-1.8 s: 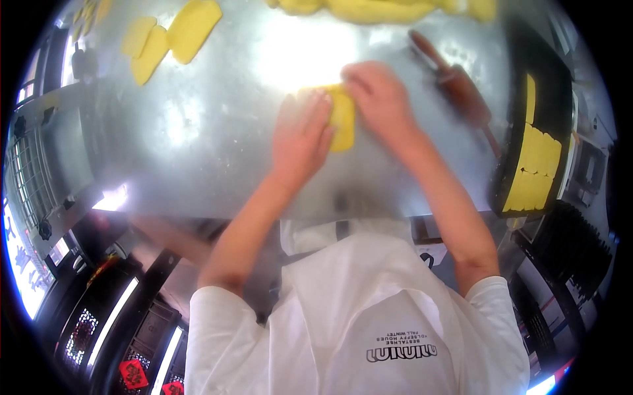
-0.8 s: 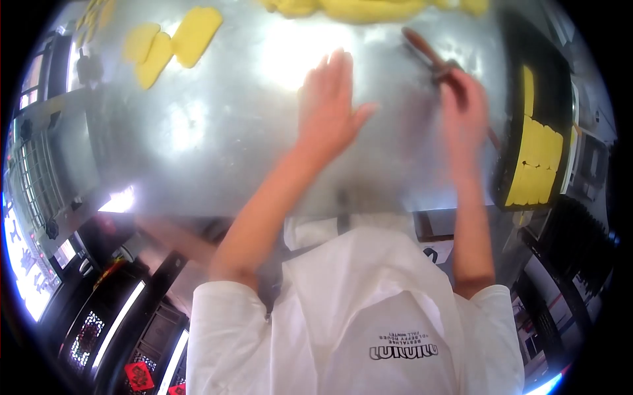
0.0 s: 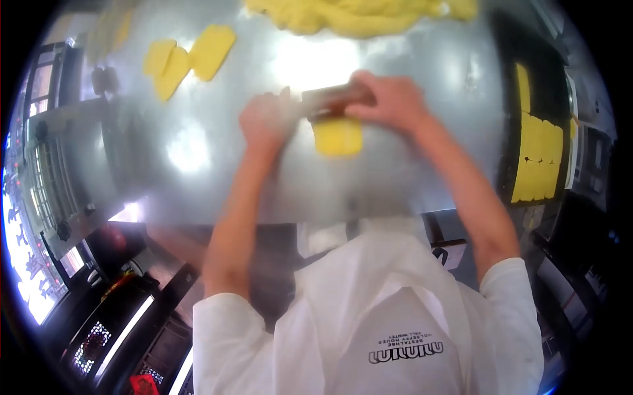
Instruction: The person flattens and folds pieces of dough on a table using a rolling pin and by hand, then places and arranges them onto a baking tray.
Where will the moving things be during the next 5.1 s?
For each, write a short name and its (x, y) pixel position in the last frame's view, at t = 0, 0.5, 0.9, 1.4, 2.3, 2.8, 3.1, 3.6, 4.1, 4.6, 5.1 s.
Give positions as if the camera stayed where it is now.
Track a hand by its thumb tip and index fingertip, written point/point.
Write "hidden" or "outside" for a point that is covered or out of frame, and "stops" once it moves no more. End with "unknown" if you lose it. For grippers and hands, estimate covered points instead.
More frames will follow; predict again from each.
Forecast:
wooden rolling pin: (334, 102) (341, 128) (382, 85) (447, 98) (447, 99) (436, 129) (423, 136) (453, 129) (452, 128) (456, 117) (460, 117)
flat yellow dough piece: (336, 128) (336, 128) (336, 128) (350, 129) (400, 137) (391, 133) (387, 134) (387, 130) (371, 124) (382, 133) (393, 141)
left hand: (288, 94)/(279, 110) (290, 125)/(285, 135) (291, 88)/(284, 79) (347, 112)/(333, 106) (388, 121)/(392, 100) (362, 135)/(336, 110) (377, 143)/(347, 113) (397, 167)/(400, 127) (427, 154)/(402, 108) (367, 112)/(359, 95) (396, 137)/(386, 129)
right hand: (351, 113)/(356, 80) (352, 134)/(361, 98) (403, 78)/(406, 71) (467, 110)/(469, 105) (465, 110)/(464, 106) (437, 154)/(437, 141) (427, 160)/(427, 150) (449, 149)/(464, 135) (448, 149)/(464, 130) (458, 137)/(467, 123) (458, 135)/(467, 123)

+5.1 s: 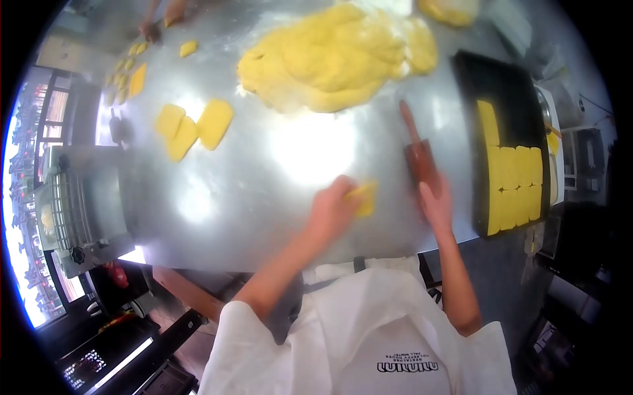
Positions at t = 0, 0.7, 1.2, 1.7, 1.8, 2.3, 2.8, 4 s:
wooden rolling pin: (422, 168) (429, 162) (423, 172) (426, 160) (427, 158) (429, 154) (430, 153) (423, 158)
flat yellow dough piece: (360, 198) (308, 168) (308, 168) (308, 168) (308, 168) (307, 166) (304, 172) (326, 166)
left hand: (359, 195)/(351, 190) (343, 71)/(328, 43) (401, 1)/outside (386, 30)/(381, 5) (362, 81)/(359, 49) (333, 179)/(314, 146) (277, 174)/(262, 163) (312, 149)/(308, 146)
right hand: (421, 184)/(431, 171) (429, 181)/(449, 157) (427, 189)/(445, 165) (429, 174)/(448, 155) (429, 172)/(447, 153) (425, 171)/(444, 151) (426, 171)/(445, 150) (427, 174)/(437, 153)

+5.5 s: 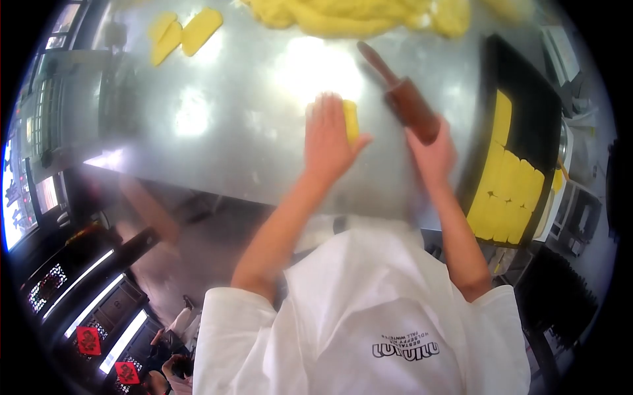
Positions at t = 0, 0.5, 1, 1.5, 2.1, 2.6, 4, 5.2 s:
wooden rolling pin: (412, 111) (350, 128) (336, 110) (359, 105) (397, 87) (328, 112) (398, 79) (398, 79)
flat yellow dough piece: (346, 120) (336, 135) (336, 135) (336, 135) (336, 126) (336, 141) (325, 124) (334, 128)
left hand: (369, 136)/(336, 96) (284, 118)/(278, 119) (286, 101)/(280, 118) (283, 114)/(269, 99) (362, 158)/(341, 118) (285, 108)/(277, 125) (309, 108)/(304, 104) (319, 179)/(331, 151)
right hand: (410, 131)/(434, 114) (371, 144)/(370, 105) (350, 109)/(363, 75) (376, 104)/(388, 86) (401, 101)/(417, 87) (341, 101)/(347, 81) (323, 133)/(330, 132) (357, 148)/(373, 143)

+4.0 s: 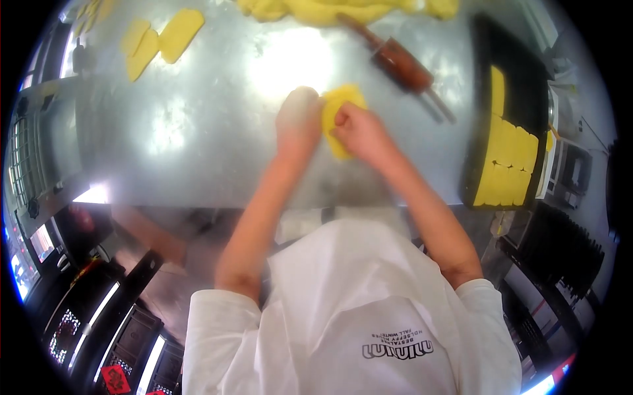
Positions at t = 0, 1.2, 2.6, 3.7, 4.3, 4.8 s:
flat yellow dough piece: (339, 117) (347, 120) (347, 121) (429, 157) (522, 130) (516, 104)
left hand: (320, 102)/(313, 98) (339, 173)/(349, 144) (326, 100)/(327, 89) (431, 200)/(442, 188) (521, 105)/(514, 107) (522, 90)/(520, 85)
right hand: (337, 126)/(344, 124) (373, 137)/(387, 130) (366, 121)/(352, 121) (451, 168)/(437, 156) (541, 140)/(532, 128) (522, 115)/(518, 118)

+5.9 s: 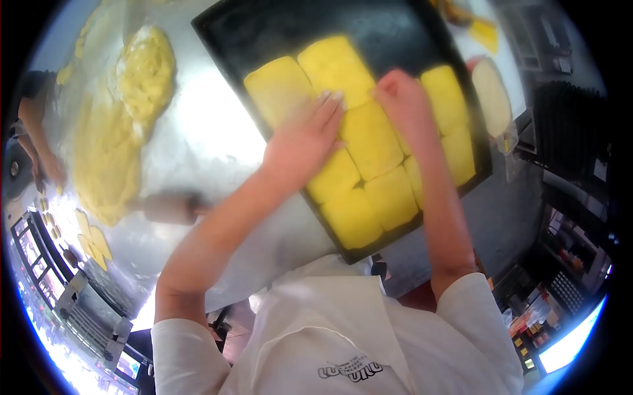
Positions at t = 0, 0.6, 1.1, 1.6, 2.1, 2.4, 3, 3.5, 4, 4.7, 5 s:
left hand: (338, 144)/(341, 107) (342, 141)/(334, 99) (341, 143)/(335, 99) (341, 107)/(322, 66) (340, 107)/(322, 66) (347, 91)/(329, 50) (328, 80)/(326, 48) (327, 130)/(339, 103) (328, 128)/(334, 104) (261, 251)/(263, 233) (220, 266)/(206, 255)
right hand: (374, 93)/(383, 91) (310, 53)/(311, 44) (299, 49)/(300, 41) (335, 38)/(329, 29) (329, 34)/(327, 28) (335, 27)/(332, 21) (353, 31)/(352, 21) (375, 80)/(376, 71) (381, 81)/(380, 71) (386, 67)/(373, 59) (232, 211)/(221, 177)

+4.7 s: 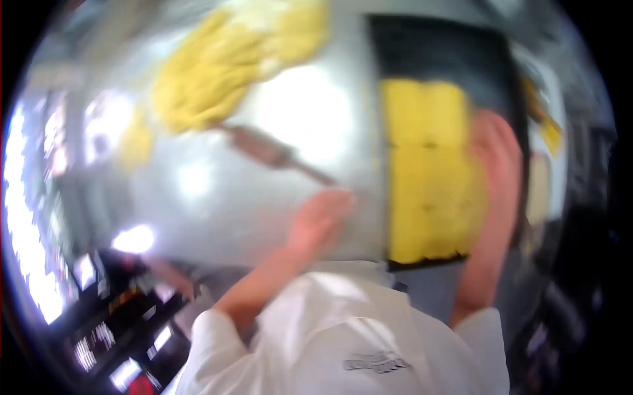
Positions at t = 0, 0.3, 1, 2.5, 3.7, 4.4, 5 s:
wooden rolling pin: (260, 147) (260, 147) (261, 161) (305, 175) (318, 182) (316, 181) (313, 177)
flat yellow dough piece: (141, 144) (141, 144) (149, 138) (247, 178) (245, 193) (243, 193) (231, 194)
left hand: (333, 217)/(350, 201) (274, 218)/(271, 201) (147, 152)/(145, 153) (202, 180)/(196, 165) (278, 213)/(263, 170) (286, 194)/(262, 160) (280, 193)/(263, 161)
right hand: (490, 123)/(482, 115) (332, 171)/(340, 138) (276, 175)/(282, 149) (304, 196)/(317, 185) (320, 197)/(345, 181) (319, 197)/(344, 180) (314, 193)/(341, 175)

